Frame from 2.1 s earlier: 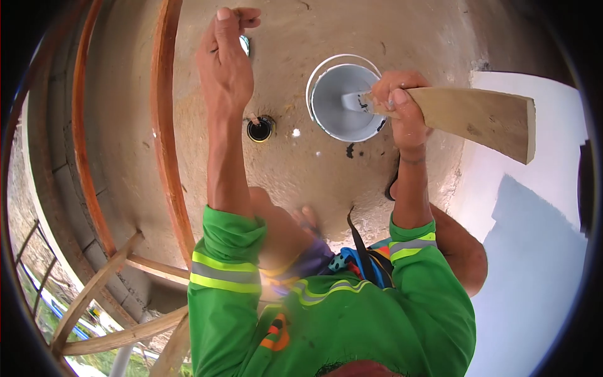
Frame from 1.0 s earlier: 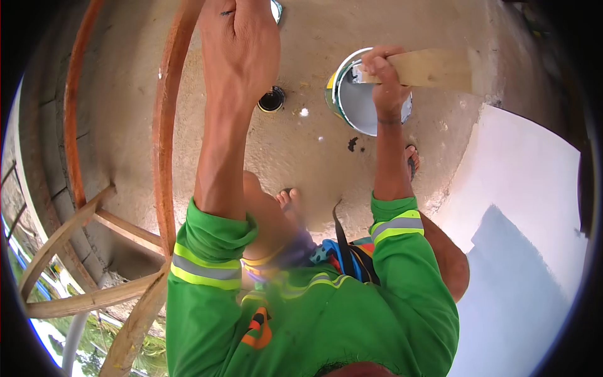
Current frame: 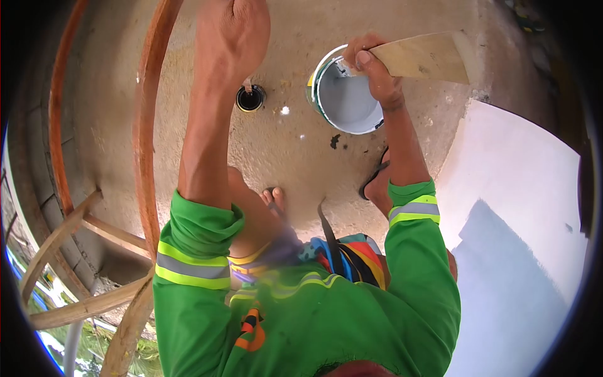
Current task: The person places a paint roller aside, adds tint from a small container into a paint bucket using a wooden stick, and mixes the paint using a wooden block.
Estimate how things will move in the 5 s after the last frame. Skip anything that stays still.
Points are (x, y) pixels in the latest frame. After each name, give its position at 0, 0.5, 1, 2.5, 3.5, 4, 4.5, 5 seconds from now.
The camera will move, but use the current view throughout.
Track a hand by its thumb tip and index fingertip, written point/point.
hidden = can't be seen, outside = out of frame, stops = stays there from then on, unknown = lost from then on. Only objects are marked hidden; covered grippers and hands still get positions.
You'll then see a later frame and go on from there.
wooden mixing stick: (400, 58) (444, 110) (422, 100) (348, 124) (425, 87) (417, 104) (465, 132) (459, 139)
right hand: (358, 54)/(356, 61) (425, 95)/(421, 100) (387, 81)/(384, 79) (331, 108)/(338, 97) (400, 74)/(397, 78) (394, 87)/(393, 90) (446, 110)/(442, 108) (437, 118)/(431, 120)

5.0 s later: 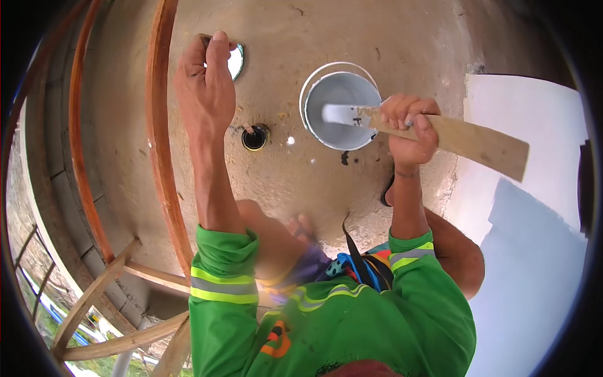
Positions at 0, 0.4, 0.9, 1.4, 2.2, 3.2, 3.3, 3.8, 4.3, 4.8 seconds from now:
wooden mixing stick: (437, 131) (397, 131) (421, 135) (430, 120) (413, 103) (377, 158) (401, 112) (383, 76) (292, 111) (349, 151)
left hand: (217, 34)/(227, 51) (205, 43)/(214, 55) (221, 42)/(227, 50) (224, 37)/(229, 47) (233, 34)/(237, 43) (237, 42)/(255, 32) (227, 50)/(244, 37) (221, 53)/(238, 39) (283, 11)/(341, 35) (407, 88)/(385, 138)
right hand: (409, 117)/(405, 122) (366, 123)/(366, 122) (386, 123)/(387, 126) (391, 103)/(392, 106) (368, 94)/(368, 93) (339, 140)/(343, 143) (373, 107)/(372, 107) (343, 87)/(349, 90) (293, 114)/(294, 96) (305, 130)/(317, 111)

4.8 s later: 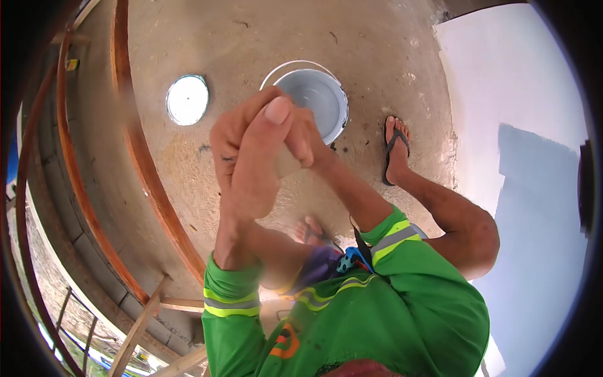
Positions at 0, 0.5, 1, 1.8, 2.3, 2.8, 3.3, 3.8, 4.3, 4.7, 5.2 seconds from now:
wooden mixing stick: (286, 160) (279, 147) (274, 157) (328, 85) (321, 99) (332, 92) (346, 90) (298, 84) (400, 30) (468, 28) (454, 17)
paint bucket with white handle: (315, 104) (315, 104) (315, 104) (315, 104) (315, 104) (315, 104) (306, 106) (317, 117) (391, 94) (456, 71) (444, 68)
left hand: (275, 91)/(287, 147) (259, 79)/(279, 136) (232, 99)/(263, 142) (316, 33)/(337, 83) (281, 43)/(307, 89) (267, 64)/(311, 69) (271, 84)/(271, 68) (329, 115)/(314, 90) (423, 70)/(411, 67) (484, 65)/(467, 53) (466, 45)/(449, 32)
right hand: (258, 147)/(262, 125) (270, 136)/(276, 117) (252, 126)/(265, 108) (280, 96)/(282, 61) (277, 102)/(279, 72) (300, 117)/(302, 103) (334, 92)/(345, 72) (435, 159)/(411, 66) (417, 256)/(422, 225) (499, 255)/(510, 245) (490, 271)/(505, 249)

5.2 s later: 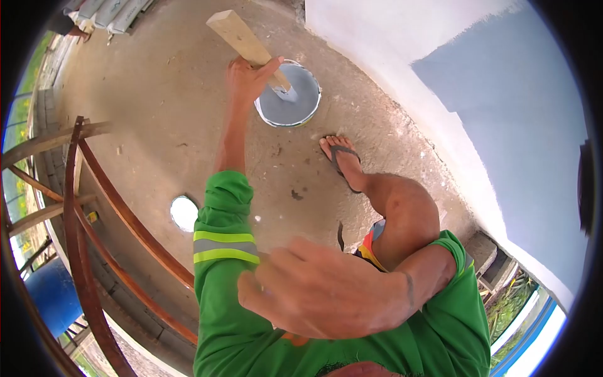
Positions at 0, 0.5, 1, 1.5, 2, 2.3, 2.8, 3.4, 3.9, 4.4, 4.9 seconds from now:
wooden mixing stick: (253, 52) (244, 49) (247, 61) (247, 64) (238, 67) (241, 60) (262, 63) (251, 58) (272, 63) (278, 66) (278, 60)
left hand: (281, 60)/(266, 64) (277, 47)/(256, 54) (281, 60)/(264, 68) (281, 59)/(265, 63) (275, 54)/(254, 64) (280, 45)/(254, 53) (288, 75)/(267, 72) (291, 57)/(271, 60) (301, 76)/(283, 71) (301, 81)/(284, 76) (304, 69)/(294, 73)
right hand: (282, 299)/(273, 284) (272, 301)/(260, 276) (272, 304)/(260, 281) (275, 305)/(262, 281) (279, 300)/(266, 286) (276, 308)/(263, 282) (280, 302)/(267, 287) (275, 309)/(263, 288) (278, 309)/(271, 287) (275, 311)/(266, 285) (275, 308)/(264, 285)

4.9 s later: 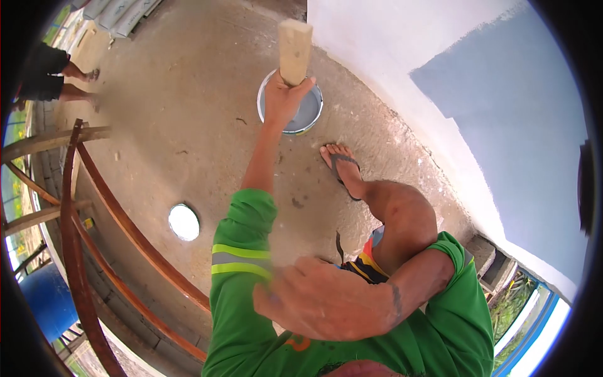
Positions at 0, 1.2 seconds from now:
wooden mixing stick: (294, 64) (183, 143)
left hand: (312, 76)/(301, 80) (162, 172)/(159, 156)
right hand: (289, 310)/(279, 286) (294, 295)/(263, 274)

